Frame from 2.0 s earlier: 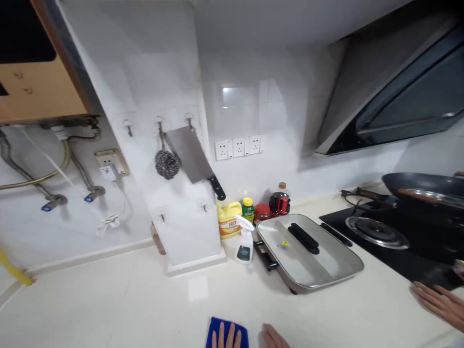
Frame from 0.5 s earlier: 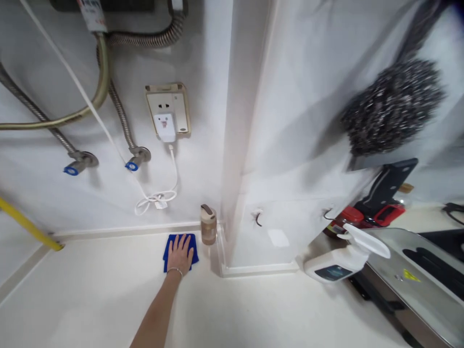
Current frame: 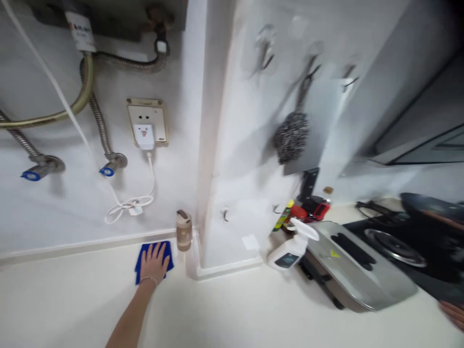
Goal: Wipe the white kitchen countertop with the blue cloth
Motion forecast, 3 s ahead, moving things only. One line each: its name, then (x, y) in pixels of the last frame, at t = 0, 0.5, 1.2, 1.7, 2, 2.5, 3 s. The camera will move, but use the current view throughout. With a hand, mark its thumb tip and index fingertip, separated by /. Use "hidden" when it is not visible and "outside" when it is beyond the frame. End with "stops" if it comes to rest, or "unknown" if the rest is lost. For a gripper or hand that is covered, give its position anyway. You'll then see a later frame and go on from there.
blue cloth: (154, 262) (165, 329) outside outside outside (223, 316) (229, 327)
left hand: (167, 256)/(165, 244) (182, 329)/(179, 303) outside outside outside/(219, 329) (237, 320)/(234, 293) (237, 347)/(232, 316)

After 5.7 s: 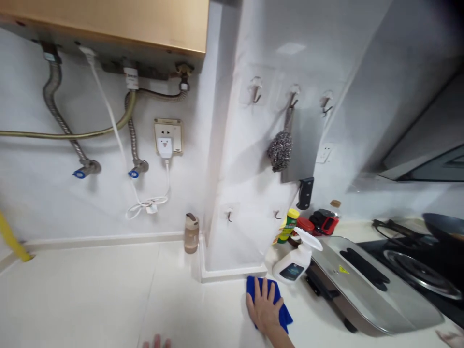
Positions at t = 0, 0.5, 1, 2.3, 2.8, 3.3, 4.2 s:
blue cloth: (268, 304) (217, 319) outside outside outside outside outside
right hand: (249, 296)/(255, 282) (194, 322)/(206, 294) outside/(216, 325) outside outside outside outside

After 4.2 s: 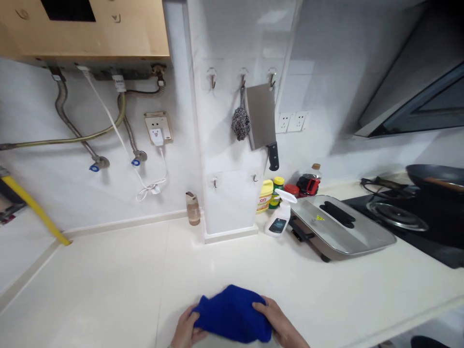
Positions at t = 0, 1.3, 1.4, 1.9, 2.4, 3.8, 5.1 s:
blue cloth: (232, 315) (243, 248) (245, 249) (235, 311) (233, 295) (236, 289) (227, 278)
left hand: (200, 313)/(202, 308) (208, 243)/(208, 239) (206, 248)/(207, 244) (207, 345)/outside (204, 286)/(201, 279) (215, 277)/(212, 271) (215, 268)/(215, 259)
right hand: (253, 303)/(248, 305) (277, 248)/(272, 240) (280, 256)/(273, 245) (273, 347)/(266, 335) (256, 275)/(256, 273) (259, 296)/(260, 284) (260, 299)/(260, 284)

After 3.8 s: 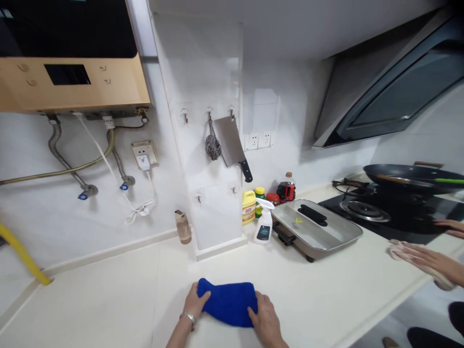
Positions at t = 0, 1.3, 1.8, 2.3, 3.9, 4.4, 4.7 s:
blue cloth: (229, 302) (220, 292) (217, 292) (252, 269) hidden (277, 281) (252, 258)
left hand: (208, 292)/(205, 286) (207, 282)/(207, 273) (182, 283)/(176, 273) (184, 286)/(177, 274) stops
right hand: (253, 306)/(253, 293) (252, 307)/(251, 292) (207, 301)/(204, 281) (245, 271)/(244, 258) unknown

